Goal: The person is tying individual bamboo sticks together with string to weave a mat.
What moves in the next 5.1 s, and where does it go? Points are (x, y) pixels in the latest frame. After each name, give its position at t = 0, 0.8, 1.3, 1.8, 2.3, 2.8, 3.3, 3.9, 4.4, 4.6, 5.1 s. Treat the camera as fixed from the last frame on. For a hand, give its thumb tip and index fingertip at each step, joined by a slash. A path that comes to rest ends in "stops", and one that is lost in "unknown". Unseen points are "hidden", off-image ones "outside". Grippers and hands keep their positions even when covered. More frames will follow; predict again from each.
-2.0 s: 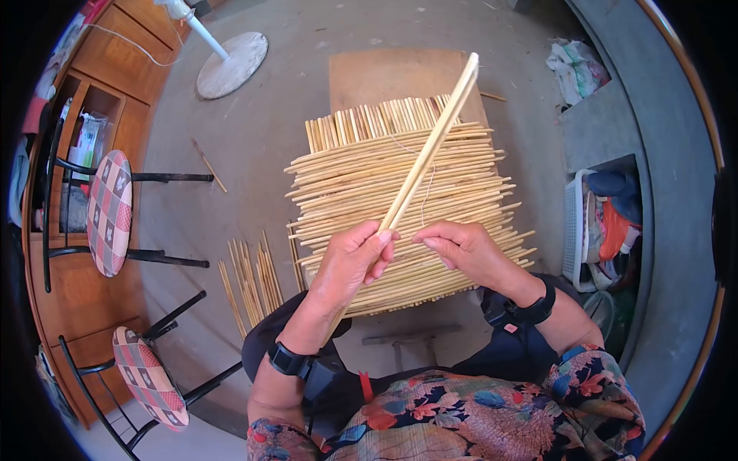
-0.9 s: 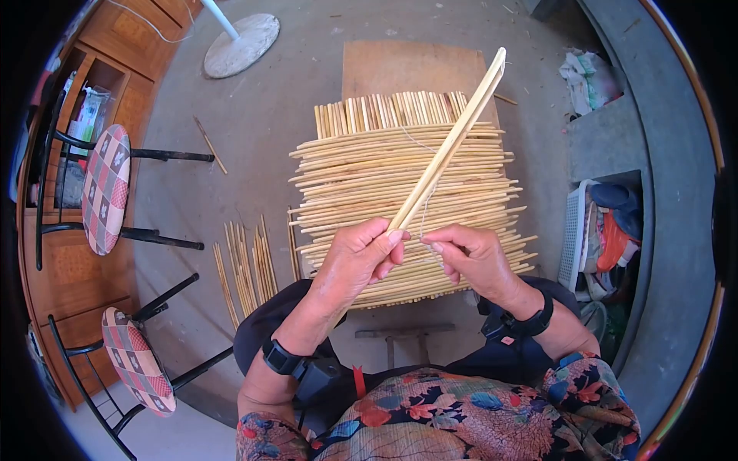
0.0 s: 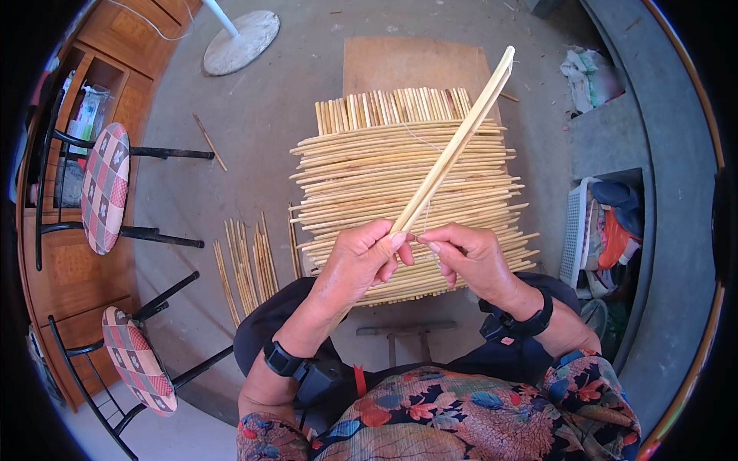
pair of bamboo sticks: (414, 207) (414, 216) (425, 208) (425, 201) (423, 213) (432, 210) (393, 199) (361, 236) (362, 236) (371, 223) (386, 134)
white string with needle: (427, 216) (422, 223) (443, 196) (444, 196) (445, 200) (452, 177) (411, 228) (379, 215) (379, 230) (475, 98) (416, 121)
left hand: (401, 235)/(413, 239) (407, 239)/(416, 245) (407, 238)/(406, 249) (406, 233)/(408, 245) (409, 239)/(407, 249) (413, 243)/(408, 246) (390, 216)/(381, 223) (376, 239)/(371, 236) (385, 239)/(376, 241) (384, 223)/(375, 226) (406, 141)/(392, 146)
right hand: (434, 247)/(420, 240) (424, 239)/(419, 240) (428, 232)/(422, 234) (422, 234)/(418, 234) (423, 232)/(416, 233) (413, 222)/(407, 225) (417, 211)/(429, 203) (379, 225)/(384, 222) (390, 87)/(389, 115) outside (419, 126)/(409, 114)

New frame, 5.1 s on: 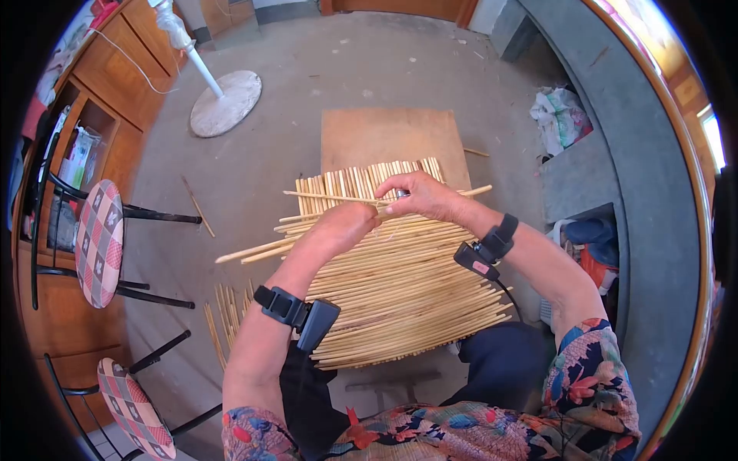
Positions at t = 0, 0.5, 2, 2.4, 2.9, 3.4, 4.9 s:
pair of bamboo sticks: (360, 219) (364, 197) (373, 202) (373, 194) (371, 200) (374, 200) (368, 186)
white string with needle: (386, 207) (376, 205) (382, 131) (380, 128) (372, 129) (378, 128) (413, 387)
left hand: (378, 226)/(366, 229) (377, 196)/(367, 202) (372, 202)/(365, 200) (373, 200)/(381, 185) (378, 208)/(378, 190) (389, 211)/(377, 189) (235, 359)/(235, 345)
right hand: (388, 213)/(380, 201) (383, 188)/(384, 182) (387, 83)/(387, 87) (388, 80)/(386, 84) (374, 78)/(372, 83) (387, 83)/(384, 87) (483, 328)/(461, 318)

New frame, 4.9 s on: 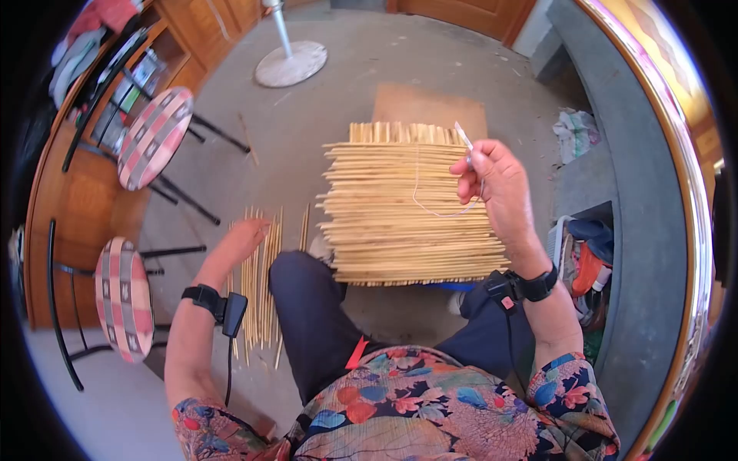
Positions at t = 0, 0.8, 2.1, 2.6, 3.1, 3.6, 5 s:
white string with needle: (432, 211) (417, 239) (415, 226) (413, 229) (410, 227) (415, 221) (404, 209)
pale bamboo stick: hidden hidden hidden hidden (275, 285) (249, 255) (324, 317)
left hand: (267, 235)/(269, 225) (275, 330)/(278, 330) (287, 314)/(289, 312) (269, 303)/(271, 302) (277, 302)/(275, 302) (242, 280)/(253, 279) (273, 345)/(276, 330)
right hand: (480, 157)/(468, 155) (429, 243)/(430, 243) (417, 239)/(417, 240) (415, 239)/(416, 240) (409, 237)/(409, 238) (409, 232)/(410, 230) (470, 282)/(461, 271)

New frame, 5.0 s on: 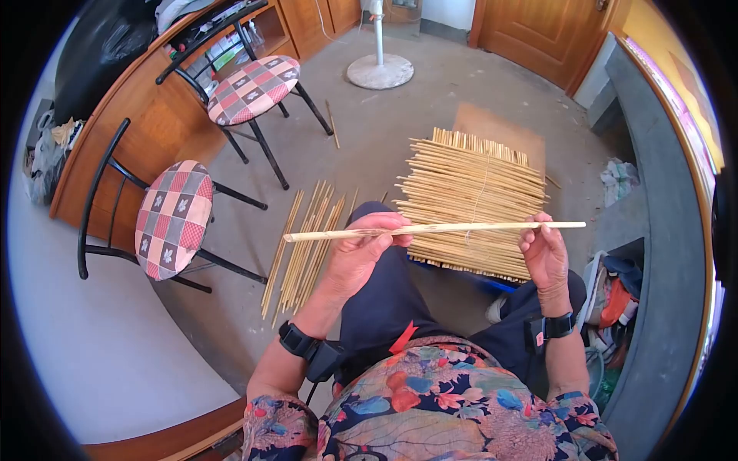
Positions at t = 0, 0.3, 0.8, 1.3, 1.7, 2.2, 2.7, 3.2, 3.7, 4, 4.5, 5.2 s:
pale bamboo stick: (432, 228) (416, 229) (393, 226) (513, 174) (542, 226) (542, 225) (534, 227) (526, 229) (530, 229) (528, 233) (533, 233) (532, 213)
long pale bamboo stick: hidden hidden hidden hidden hidden hidden hidden hidden hidden hidden (308, 260) (314, 229)
reddish thin bamboo stick: (329, 235) (329, 235) (329, 235) (329, 235) (329, 235) (329, 235) (329, 235) (329, 235) (339, 242) (327, 251) (336, 251) hidden
left hand: (385, 237)/(394, 221) (376, 243)/(385, 226) (342, 233)/(350, 222) (332, 268)/(334, 269) (329, 300)/(331, 302) (323, 300)/(324, 299) (334, 283)/(335, 283) (329, 290)/(329, 287) (331, 288)/(333, 288) (314, 293)/(315, 292) (303, 272)/(304, 272) (307, 252)/(310, 255)
right hand: (544, 228)/(538, 218) (534, 216)/(526, 208) (504, 202)/(498, 206) (586, 207)/(579, 209) (601, 234)/(594, 239) (597, 232)/(590, 237) (594, 231)/(586, 236) (590, 229)/(583, 235) (590, 227)/(583, 233) (587, 227)/(581, 233) (586, 225)/(580, 231) (584, 221)/(577, 223)

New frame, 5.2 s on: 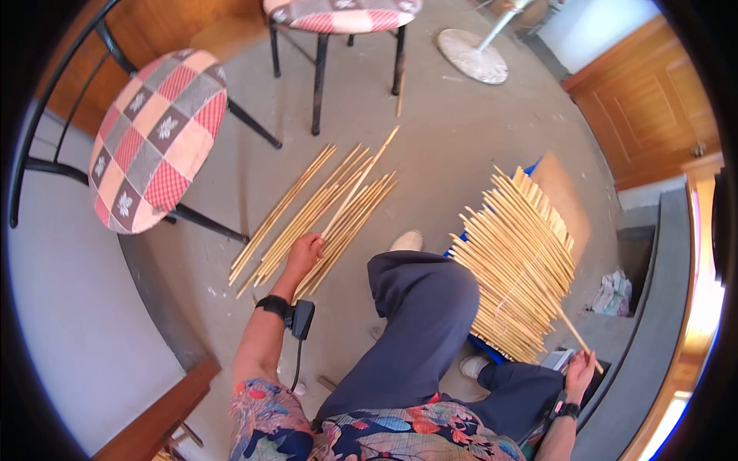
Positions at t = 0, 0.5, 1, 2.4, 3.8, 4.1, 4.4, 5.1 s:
pale bamboo stick: (560, 313) (563, 314) (602, 335) (589, 272) (580, 267) stops
long pale bamboo stick: (338, 214) (571, 296) (601, 323) (589, 265) (580, 259) (576, 254) (577, 253) (580, 260)
left hand: (319, 241)/(320, 243) (496, 309)/(504, 298) (558, 306)/(571, 301) (575, 232)/(576, 230) (565, 223)/(564, 222) (574, 233)/(575, 231) (578, 239)/(582, 236) (573, 236)/(575, 235)
right hand: (594, 351)/(589, 349) (612, 316)/(609, 297) (618, 341)/(620, 328) (601, 302)/(601, 294) (603, 309)/(599, 303) stops

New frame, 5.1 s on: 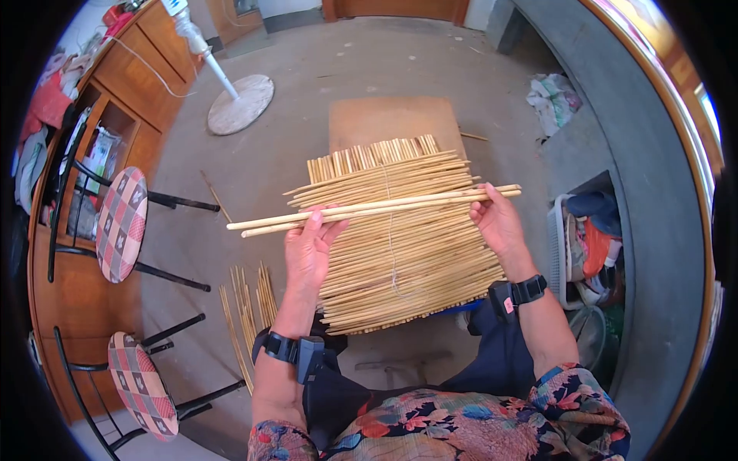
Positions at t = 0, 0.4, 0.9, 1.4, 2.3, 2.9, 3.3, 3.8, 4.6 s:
pale bamboo stick: (381, 211) (366, 225) (360, 246) (396, 234) (388, 236) (379, 238) (393, 237) (410, 234) (381, 240)
long pale bamboo stick: (369, 206) (358, 219) (355, 241) (389, 240) (384, 242) (373, 244) (385, 244) (402, 241) (375, 246)
left hand: (317, 214)/(322, 207) (323, 222)/(329, 214) (344, 246)/(351, 236) (357, 232)/(372, 227) (359, 236)/(375, 230) (363, 238)/(380, 229) (365, 240)/(379, 230) (363, 239)/(374, 231) (366, 242)/(381, 232)
right hand: (492, 186)/(481, 188) (455, 217)/(443, 231) (421, 249)/(407, 250) (414, 246)/(412, 227) (418, 249)/(410, 231) stops

